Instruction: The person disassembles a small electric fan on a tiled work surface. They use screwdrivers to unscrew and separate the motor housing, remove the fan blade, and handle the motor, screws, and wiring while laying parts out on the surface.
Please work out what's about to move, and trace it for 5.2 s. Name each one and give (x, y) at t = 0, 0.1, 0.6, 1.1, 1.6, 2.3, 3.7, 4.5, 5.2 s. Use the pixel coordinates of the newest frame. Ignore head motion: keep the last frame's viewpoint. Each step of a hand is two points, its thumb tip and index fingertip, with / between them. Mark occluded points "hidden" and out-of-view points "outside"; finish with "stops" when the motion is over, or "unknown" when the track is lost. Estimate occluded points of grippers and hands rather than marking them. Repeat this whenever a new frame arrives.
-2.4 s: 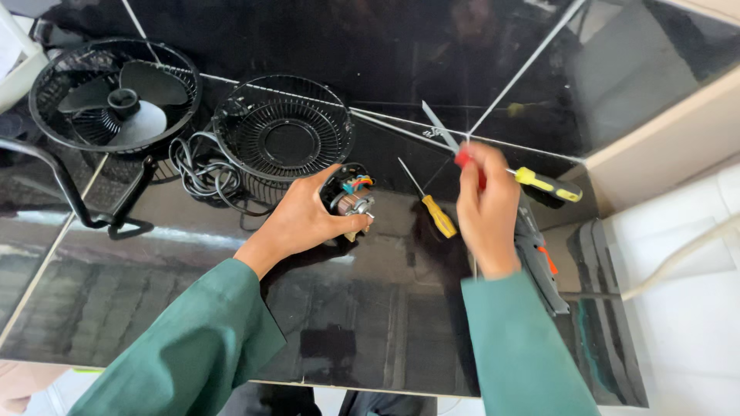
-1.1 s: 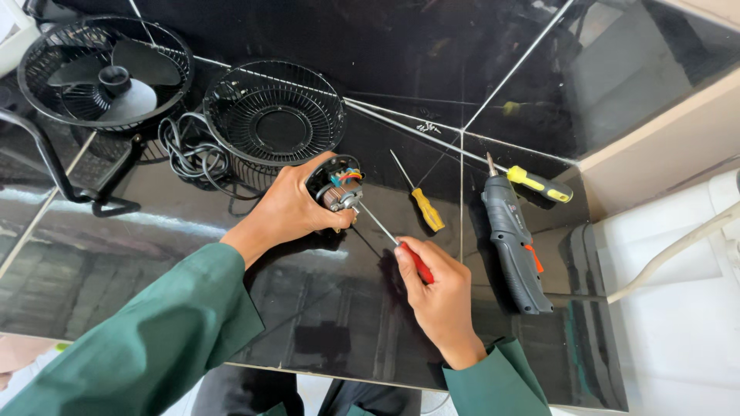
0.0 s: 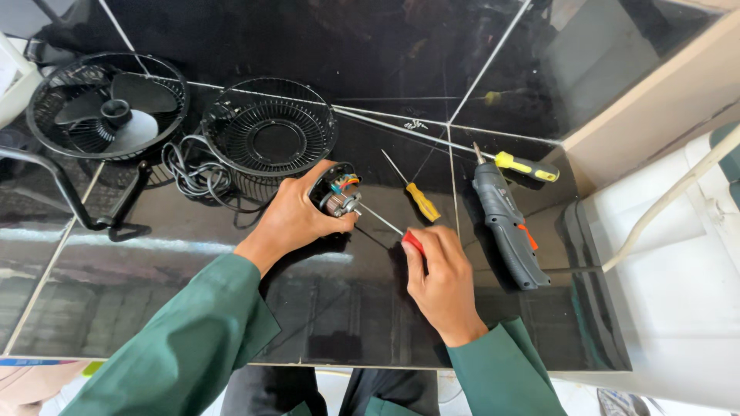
fan motor with black housing and colored wires: (336, 192) (337, 192) (336, 191) (335, 192) (338, 194) (332, 190) (334, 191) (330, 189) (324, 182)
red-handled screwdriver: (405, 236) (405, 233) (404, 233) (404, 234) (405, 234) (400, 236) (403, 235) (399, 226) (399, 217)
left hand: (354, 217)/(345, 176) (355, 217)/(347, 174) (355, 217)/(345, 176) (354, 217)/(342, 176) (356, 217)/(345, 173) (351, 217)/(340, 176) (351, 216)/(343, 179) (349, 209)/(335, 172) (344, 206)/(335, 174)
right hand: (406, 241)/(411, 234) (407, 238)/(415, 235) (405, 239)/(413, 237) (404, 238)/(410, 229) (406, 240)/(415, 236) (401, 244)/(410, 234) (398, 241)/(411, 235) (400, 238)/(410, 222) (401, 220)/(407, 216)

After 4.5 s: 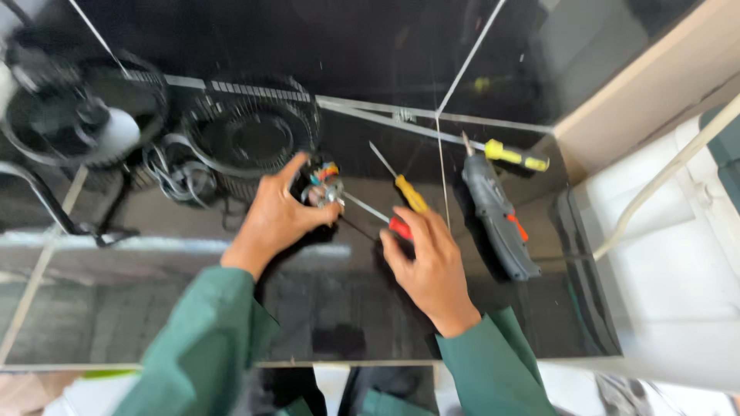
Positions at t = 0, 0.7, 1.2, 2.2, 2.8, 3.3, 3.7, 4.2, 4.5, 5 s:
right hand: (391, 232)/(400, 216) (392, 214)/(397, 210) (390, 214)/(398, 213) (388, 218)/(398, 214) (390, 221)/(397, 207) (393, 213)/(399, 203) stops

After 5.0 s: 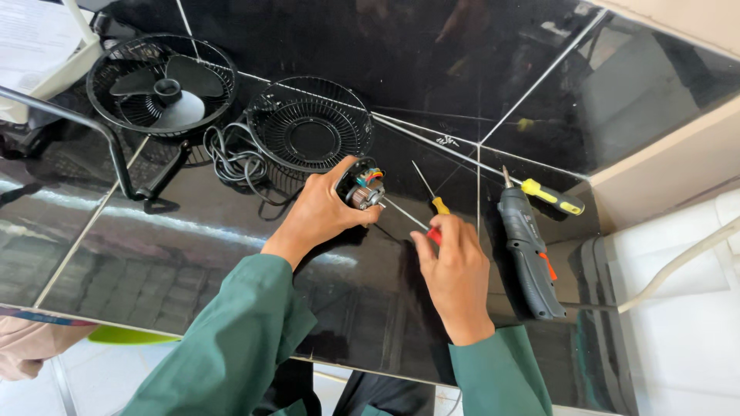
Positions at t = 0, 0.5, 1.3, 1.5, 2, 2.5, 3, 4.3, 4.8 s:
fan motor with black housing and colored wires: (362, 186) (362, 187) (372, 212) (372, 213) (372, 216) (373, 208) (370, 199) stops
red-handled screwdriver: (428, 230) (431, 231) (425, 221) (424, 219) (418, 216) (417, 205) (414, 195) stops
left hand: (378, 208)/(367, 171) (377, 210)/(370, 179) (380, 238)/(379, 182) (383, 235)/(381, 180) (379, 238)/(382, 182) (381, 234)/(382, 174) (381, 227)/(371, 172) stops
right hand: (418, 232)/(435, 224) (426, 239)/(437, 230) (403, 231)/(396, 226) (402, 231)/(394, 230) (392, 230)/(392, 230) (396, 220)/(394, 222) (394, 214)/(393, 210) stops

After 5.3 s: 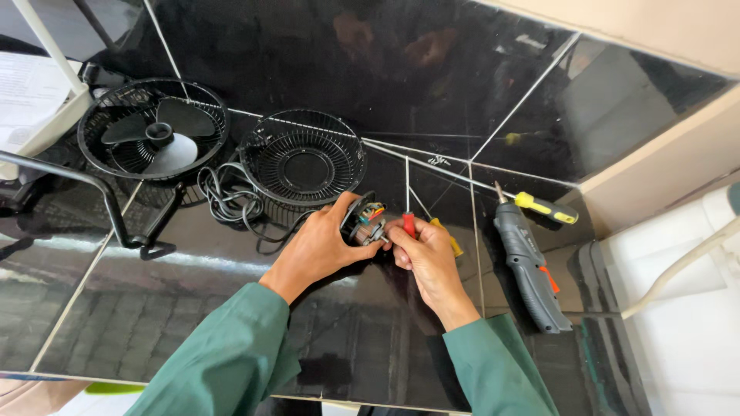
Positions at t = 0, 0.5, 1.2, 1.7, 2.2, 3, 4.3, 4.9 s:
red-handled screwdriver: (408, 215) (409, 212) (413, 211) (413, 212) (471, 164) (472, 177) (422, 271) (425, 270)
left hand: (383, 246)/(364, 200) (379, 243)/(362, 199) (379, 243)/(365, 198) (380, 241)/(363, 197) (381, 249)/(361, 198) (366, 253)/(369, 188) (366, 249)/(369, 182) (369, 248)/(369, 181)
right hand: (393, 229)/(388, 230) (394, 229)/(388, 228) (396, 227)/(390, 229) (392, 230)/(391, 231) (467, 170)/(473, 168) (478, 192)/(479, 186) (431, 278)/(427, 271) (431, 275)/(429, 270)

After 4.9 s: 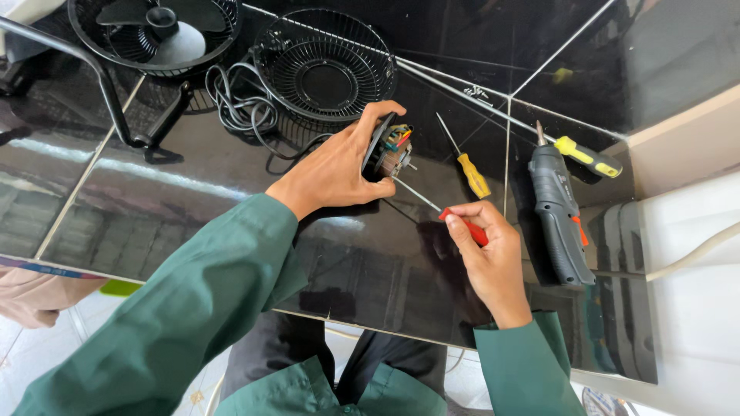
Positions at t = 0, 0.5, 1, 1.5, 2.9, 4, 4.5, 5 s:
right hand: (450, 220)/(448, 215) (448, 216)/(453, 211) (445, 213)/(448, 205) (446, 211)/(452, 207) (441, 215)/(453, 209) (439, 217)/(458, 201) (449, 217)/(457, 201) (444, 215)/(452, 209)

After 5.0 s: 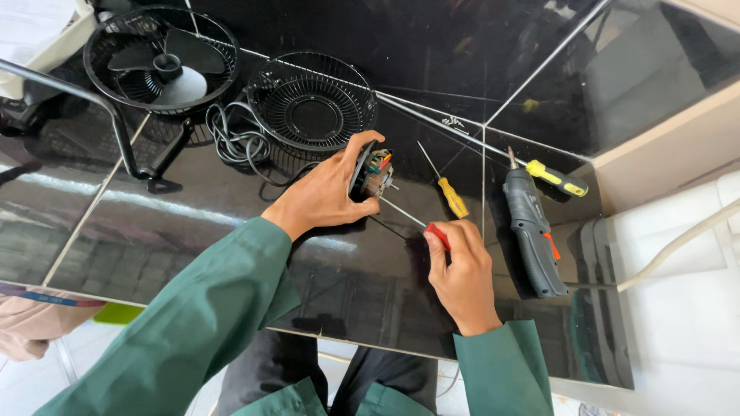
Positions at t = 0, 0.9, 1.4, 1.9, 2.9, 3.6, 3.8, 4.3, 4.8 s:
red-handled screwdriver: (428, 228) (426, 226) (425, 227) (427, 229) (427, 226) (426, 231) (425, 230) (435, 233) (401, 210)
right hand: (428, 233)/(435, 228) (426, 235)/(431, 225) (429, 232)/(433, 227) (428, 234)/(431, 225) (426, 232)/(434, 225) (418, 237)/(430, 225) (425, 236)/(435, 227) (411, 227)/(414, 214) (385, 208)/(392, 203)

